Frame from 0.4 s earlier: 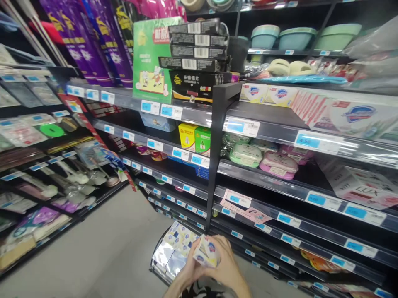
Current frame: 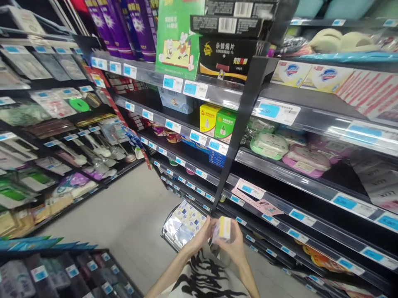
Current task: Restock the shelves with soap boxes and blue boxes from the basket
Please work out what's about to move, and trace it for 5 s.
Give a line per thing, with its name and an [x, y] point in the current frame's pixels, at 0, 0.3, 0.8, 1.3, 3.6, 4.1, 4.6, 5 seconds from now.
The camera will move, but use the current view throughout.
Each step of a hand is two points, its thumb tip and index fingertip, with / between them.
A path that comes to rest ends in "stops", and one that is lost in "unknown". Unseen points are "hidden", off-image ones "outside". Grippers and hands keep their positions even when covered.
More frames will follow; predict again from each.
white and yellow soap box: [223, 229] [224, 226] [223, 226] [212, 230] [312, 29] hidden hidden hidden
left hand: [211, 217]/[224, 224] [213, 220]/[216, 215] [215, 227]/[218, 218] unknown
right hand: [217, 240]/[225, 221] [222, 237]/[232, 220] [216, 233]/[227, 220] [211, 237]/[214, 219] [299, 48]/[305, 49] unknown

